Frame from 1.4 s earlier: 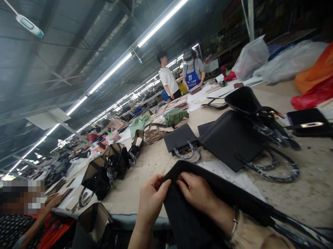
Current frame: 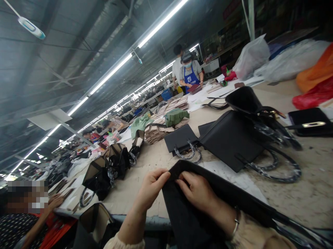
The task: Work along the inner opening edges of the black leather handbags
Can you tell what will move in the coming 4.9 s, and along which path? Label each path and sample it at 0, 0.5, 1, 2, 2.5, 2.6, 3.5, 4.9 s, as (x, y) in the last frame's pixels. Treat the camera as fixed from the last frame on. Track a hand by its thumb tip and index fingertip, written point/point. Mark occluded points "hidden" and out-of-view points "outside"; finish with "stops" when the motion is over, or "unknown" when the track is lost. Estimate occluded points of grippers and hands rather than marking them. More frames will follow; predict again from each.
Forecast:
black leather handbag with wrapped handles and gold clasp: (206, 205) (208, 203) (208, 203) (208, 201) (208, 203) (208, 199) (210, 204) (204, 200)
left hand: (169, 171)/(173, 177) (165, 173)/(169, 172) (172, 178)/(172, 178) (170, 166)/(171, 180) (168, 177)/(167, 186) (166, 175)/(166, 185) (170, 165)/(171, 181) (176, 165)/(178, 167)
right hand: (179, 180)/(180, 184) (180, 178)/(181, 182) (179, 183)/(182, 183) (182, 177)/(181, 180) (181, 180)/(179, 181) (181, 179)/(181, 182) (183, 181)/(178, 175) (197, 166)/(194, 151)

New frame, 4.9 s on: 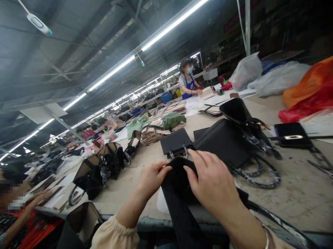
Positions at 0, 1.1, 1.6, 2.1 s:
black leather handbag with wrapped handles and gold clasp: (193, 201) (197, 208) (199, 199) (196, 213)
left hand: (170, 167)/(171, 169) (174, 160)/(171, 168) (149, 168)/(158, 166) outside
right hand: (189, 169)/(187, 154) (212, 186)/(205, 177) (223, 191)/(229, 194) (217, 214)/(227, 220)

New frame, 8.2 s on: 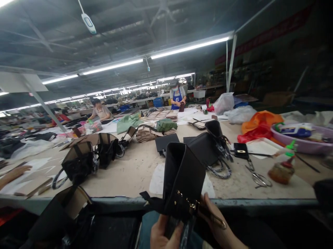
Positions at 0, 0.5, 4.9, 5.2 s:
black leather handbag with wrapped handles and gold clasp: (182, 181) (188, 184) (186, 135) (186, 135)
black leather handbag with loose lining and tan inner rim: (107, 149) (107, 149) (96, 149) (127, 184)
left hand: (181, 223)/(173, 212) (187, 224)/(182, 207) (97, 128)/(99, 132) (123, 129)/(125, 132)
right hand: (206, 193)/(196, 191) (191, 206)/(188, 181) unknown

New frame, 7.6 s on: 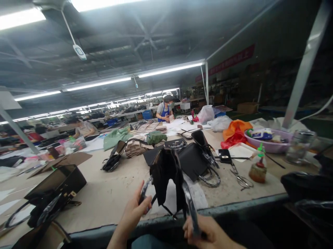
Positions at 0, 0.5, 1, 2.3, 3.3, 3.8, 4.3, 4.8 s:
black leather handbag with loose lining and tan inner rim: (168, 180) (168, 189) (175, 184) (173, 182) (174, 180) stops
left hand: (150, 194)/(142, 181) (161, 187)/(157, 176) (168, 179)/(167, 167) (166, 175)/(166, 168) (163, 171)/(166, 169) stops

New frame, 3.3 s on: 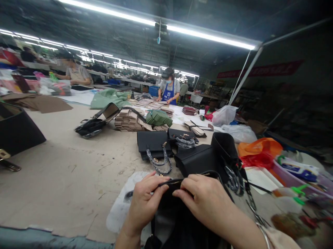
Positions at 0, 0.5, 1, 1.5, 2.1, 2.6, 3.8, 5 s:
black leather handbag with loose lining and tan inner rim: (185, 218) (188, 215) (189, 217) (189, 216) (190, 217) (195, 216) (195, 216) outside
left hand: (166, 185)/(172, 181) (170, 189)/(173, 183) (168, 184)/(173, 181) (171, 186)/(174, 183) (176, 185)/(179, 182) (175, 184)/(178, 182) (178, 186)/(179, 184) (143, 243)/(142, 236)
right hand: (178, 190)/(184, 195) (185, 183)/(190, 190) (186, 182)/(191, 189) (186, 180)/(191, 187) (186, 180)/(191, 187) (196, 184)/(202, 189) (198, 176)/(203, 182) (189, 238)/(191, 230)

